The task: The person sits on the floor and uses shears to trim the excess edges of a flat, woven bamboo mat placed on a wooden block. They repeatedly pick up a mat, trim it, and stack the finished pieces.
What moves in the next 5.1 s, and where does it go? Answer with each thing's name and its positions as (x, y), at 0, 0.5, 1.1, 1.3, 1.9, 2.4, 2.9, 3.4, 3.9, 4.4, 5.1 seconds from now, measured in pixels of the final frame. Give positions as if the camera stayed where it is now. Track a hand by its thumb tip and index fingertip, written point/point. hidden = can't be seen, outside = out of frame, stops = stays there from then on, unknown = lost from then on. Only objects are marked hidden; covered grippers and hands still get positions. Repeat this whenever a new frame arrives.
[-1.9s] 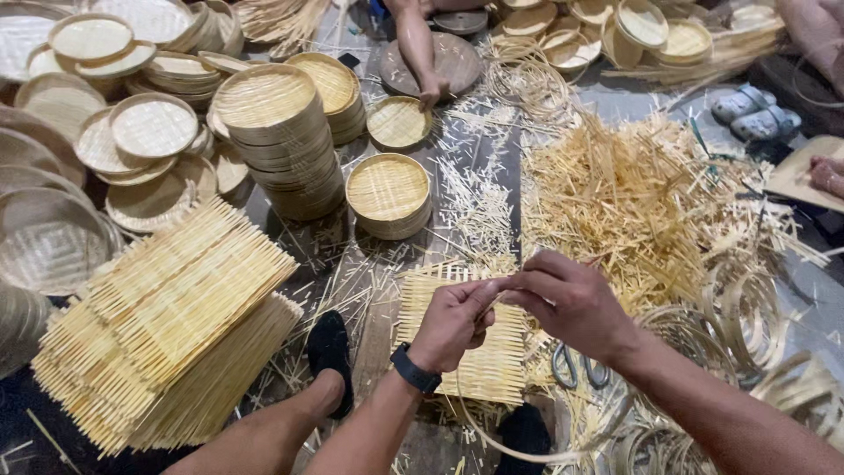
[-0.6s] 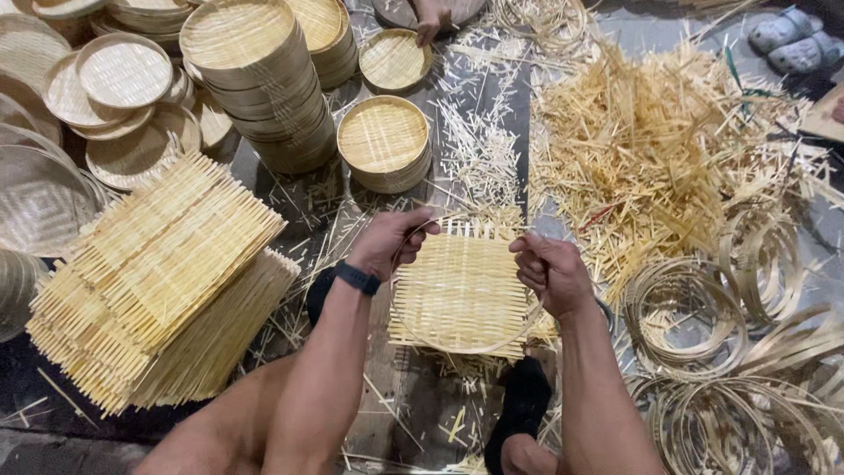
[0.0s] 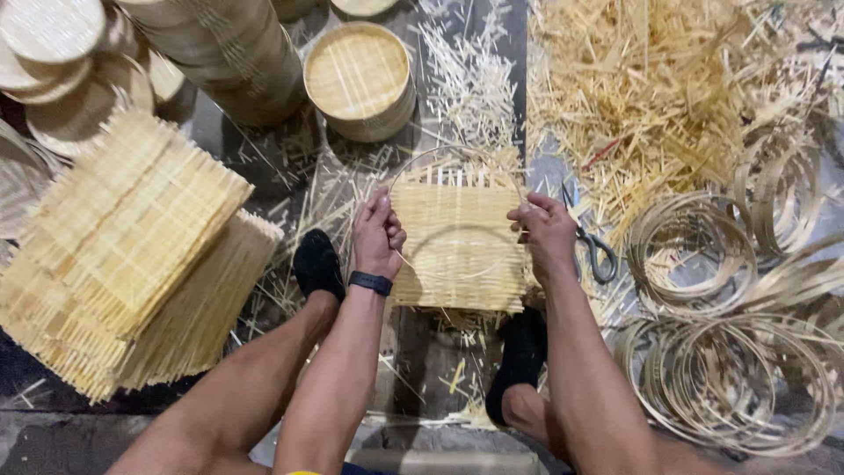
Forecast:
square woven bamboo mat, trimmed into a round tray: (458, 241) (458, 241) (458, 241) (458, 241) (458, 241) (468, 238) (481, 240) (459, 251) (459, 261) (458, 258) (475, 266)
thin bamboo hoop: (459, 227) (456, 249) (457, 248) (460, 245) (460, 252) (465, 252) (475, 251) (461, 257) (459, 261) (458, 257) hidden
left hand: (387, 197)/(392, 186) (405, 248)/(399, 243) (405, 243)/(398, 241) (409, 241)/(403, 239) (409, 245)/(403, 243) (455, 211)/(458, 202) (471, 193)/(473, 196) (463, 193)/(464, 197) (467, 198)/(452, 214) (445, 193)/(436, 214) (435, 288)/(461, 268)
right hand: (523, 207)/(526, 198) (507, 247)/(513, 236) (510, 244)/(515, 239) (512, 244)/(517, 240) (514, 248)/(518, 247) (435, 309)/(443, 270) (439, 304)/(442, 276) (455, 255)/(470, 234) (475, 193)/(478, 218) (489, 198)/(485, 208) (599, 288)/(608, 291)

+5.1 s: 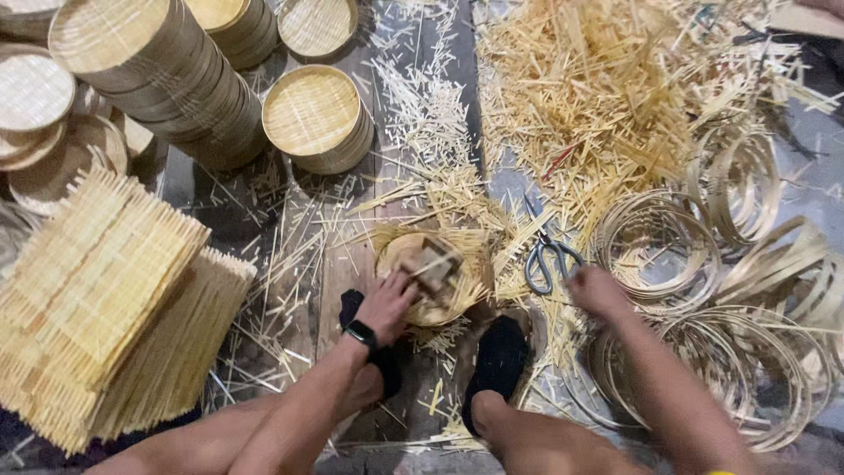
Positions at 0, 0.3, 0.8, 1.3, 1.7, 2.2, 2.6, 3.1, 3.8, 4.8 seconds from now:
square woven bamboo mat, trimmed into a round tray: (430, 274) (421, 269) (428, 261) (436, 255) (444, 257) (442, 265) (443, 263) (440, 270) (435, 270) (432, 274)
round wooden mold with block base: (430, 273) (421, 267) (428, 260) (436, 255) (446, 258) (444, 263) (444, 262) (442, 269) (436, 271) (433, 276)
metal shears with dark handles: (545, 245) (545, 245) (543, 251) (492, 249) (497, 241) (507, 244) (507, 244) (505, 246) (497, 251) (487, 258)
left hand: (393, 301)/(415, 279) (435, 287)/(390, 244) (435, 283)/(446, 235) (456, 272)/(408, 233) (460, 285)/(424, 226) (450, 287)/(431, 228) (462, 288)/(424, 232) (431, 283)/(438, 233) (457, 289)/(415, 237) (440, 311)/(446, 244)
right hand: (560, 282)/(571, 283) (532, 278)/(562, 264) (530, 286)/(538, 282) (500, 273)/(527, 264) (512, 258)/(532, 253) (520, 258)/(533, 255) (523, 257)/(531, 254) (507, 265)/(530, 255) (508, 261)/(523, 260) (510, 271)/(523, 266)

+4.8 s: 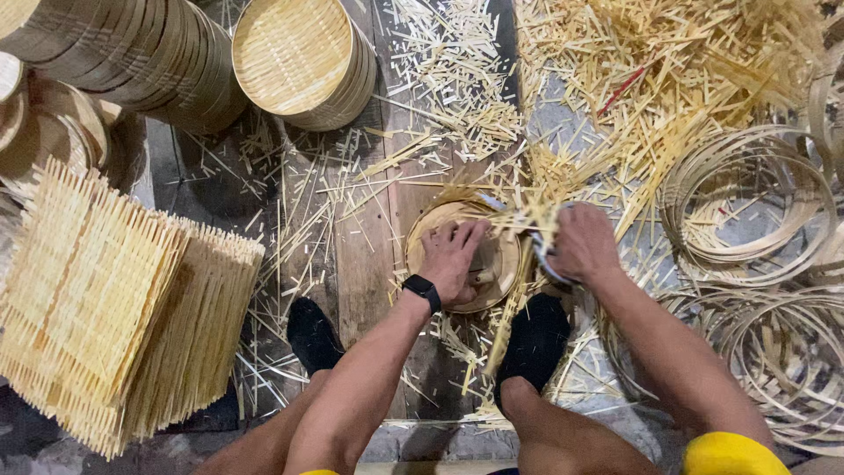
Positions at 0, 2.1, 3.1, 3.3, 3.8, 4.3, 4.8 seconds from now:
square woven bamboo mat, trimmed into a round tray: (464, 253) (471, 252) (487, 248) (490, 246) (484, 241) (490, 212) (503, 217)
round wooden mold with block base: (466, 256) (468, 259) (486, 246) (489, 243) (483, 241) (502, 218) (527, 235)
metal shears with dark handles: (531, 227) (628, 192) stops
left hand: (474, 295)/(480, 218) (459, 192)/(451, 206) (438, 234)/(432, 240) (439, 235)/(433, 232) (459, 274)/(458, 262) (453, 235)/(446, 217) (452, 192)/(453, 211)
right hand: (561, 242)/(577, 236) (539, 233)/(549, 221) (540, 242)/(544, 250) (545, 240)/(546, 249) (540, 247)/(543, 256) (504, 244)/(536, 212) (563, 246)/(547, 240)

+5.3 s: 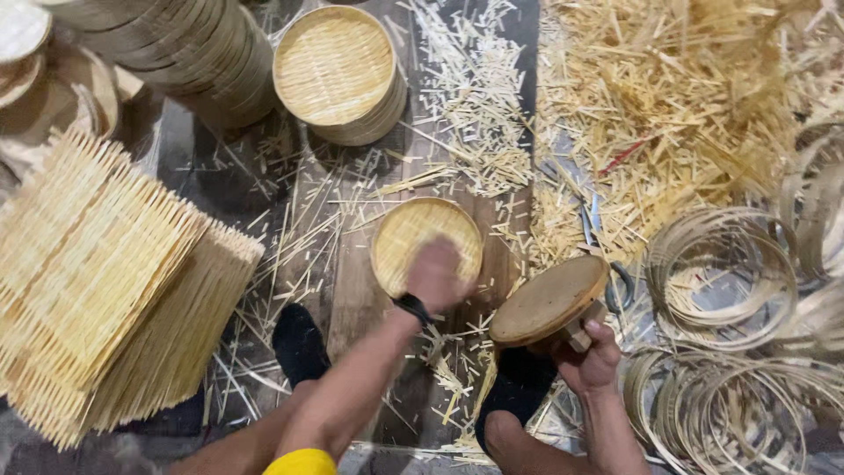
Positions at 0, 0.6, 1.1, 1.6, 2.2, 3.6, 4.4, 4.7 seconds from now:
square woven bamboo mat, trimmed into a round tray: (425, 248) (346, 53) (333, 51) (331, 49) (332, 58) (346, 58) stops
round wooden mold with block base: (553, 306) (547, 314) (537, 318) (524, 321) (509, 323) (463, 277) hidden hidden
square woven bamboo mat with brown stripe: (86, 264) (86, 264) (86, 264) (86, 264) (86, 264) (68, 266) (460, 270) (450, 265)
left hand: (450, 262)/(445, 240) (356, 127)/(368, 119) (348, 120)/(356, 106) (346, 122)/(355, 104) (351, 128)/(355, 100) (134, 260)/(106, 234) (466, 354)/(477, 336) (400, 264)/(394, 257)
right hand: (593, 324)/(569, 296) (581, 332)/(559, 310) (573, 335)/(556, 313) (560, 339)/(544, 312) (548, 338)/(528, 310) (518, 307)/(498, 311) (515, 285)/(521, 273) (508, 282)/(513, 274)

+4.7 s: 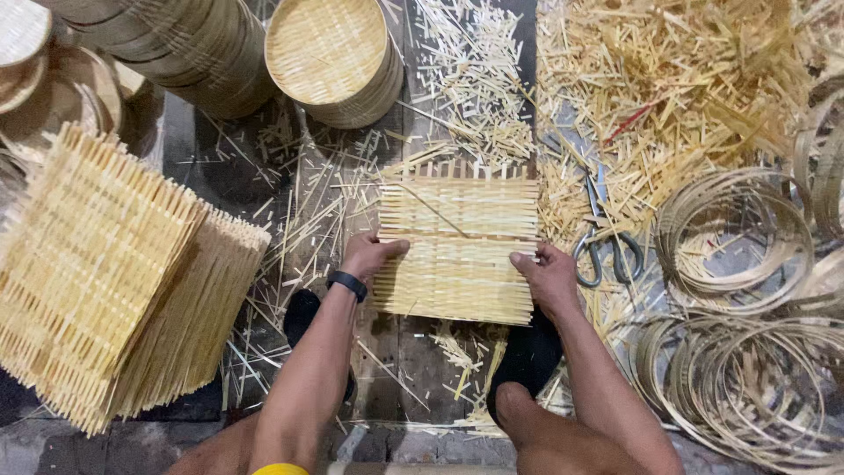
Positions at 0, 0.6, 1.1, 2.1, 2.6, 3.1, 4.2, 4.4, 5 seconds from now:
thin bamboo hoop: hidden hidden outside (480, 367) (418, 175) (434, 206) (417, 238) (423, 236) (433, 231)
left hand: (406, 243)/(400, 237) (418, 244)/(393, 227) (451, 225)/(444, 201) (370, 184)/(386, 264) (277, 140)/(310, 152) (325, 128)/(330, 171) (291, 157)/(309, 207) (314, 141)/(322, 189) (327, 135)/(337, 167)
right hand: (515, 258)/(520, 249) (630, 248)/(652, 247) (786, 248)/(790, 245) (404, 257)/(421, 258) (584, 127)/(526, 155) (585, 125)/(526, 184) (513, 199)/(515, 261) (537, 156)/(529, 227) (543, 149)/(510, 199)

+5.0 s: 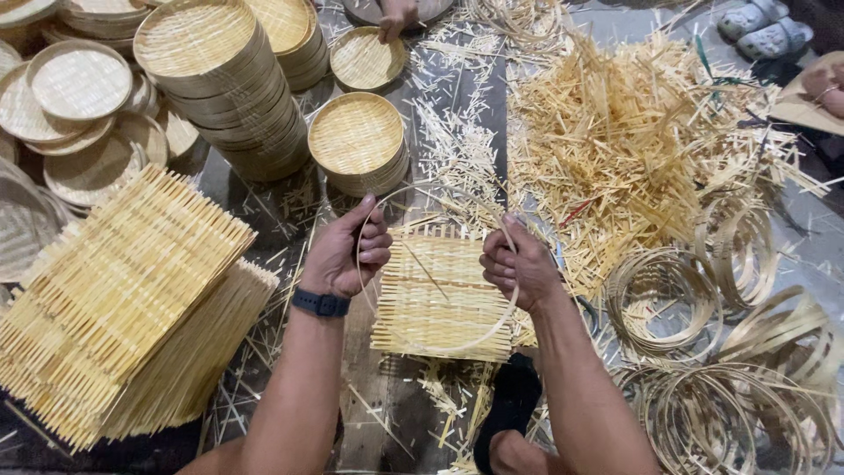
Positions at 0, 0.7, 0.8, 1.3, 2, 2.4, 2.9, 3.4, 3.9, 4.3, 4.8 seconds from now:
square woven bamboo mat with brown stripe: (443, 292) (443, 292) (443, 292) (443, 292) (443, 292) (443, 292) (443, 292) (460, 264) (447, 271) (442, 282) (448, 287)
thin bamboo hoop: (438, 268) (434, 263) (431, 279) (442, 299) (437, 299) (440, 307) (434, 312) (456, 291) (446, 284) (441, 293) (447, 296)
left hand: (368, 197)/(373, 218) (370, 253)/(368, 251) (379, 271)/(374, 266) (391, 289)/(383, 289) (387, 293)/(381, 291) (392, 305)/(384, 300) (391, 302)/(385, 299) (453, 246)/(452, 242) (449, 233)/(448, 238) (445, 241)/(443, 249) (442, 238)/(437, 244)
right hand: (510, 216)/(491, 247) (493, 255)/(493, 254) (490, 269)/(490, 265) (494, 293)/(492, 294) (487, 292)/(490, 291) (490, 293)/(494, 293) (487, 296)/(490, 298) (418, 336)/(426, 295) (452, 244)/(458, 232) (461, 233)/(461, 254) (470, 244)/(472, 272)

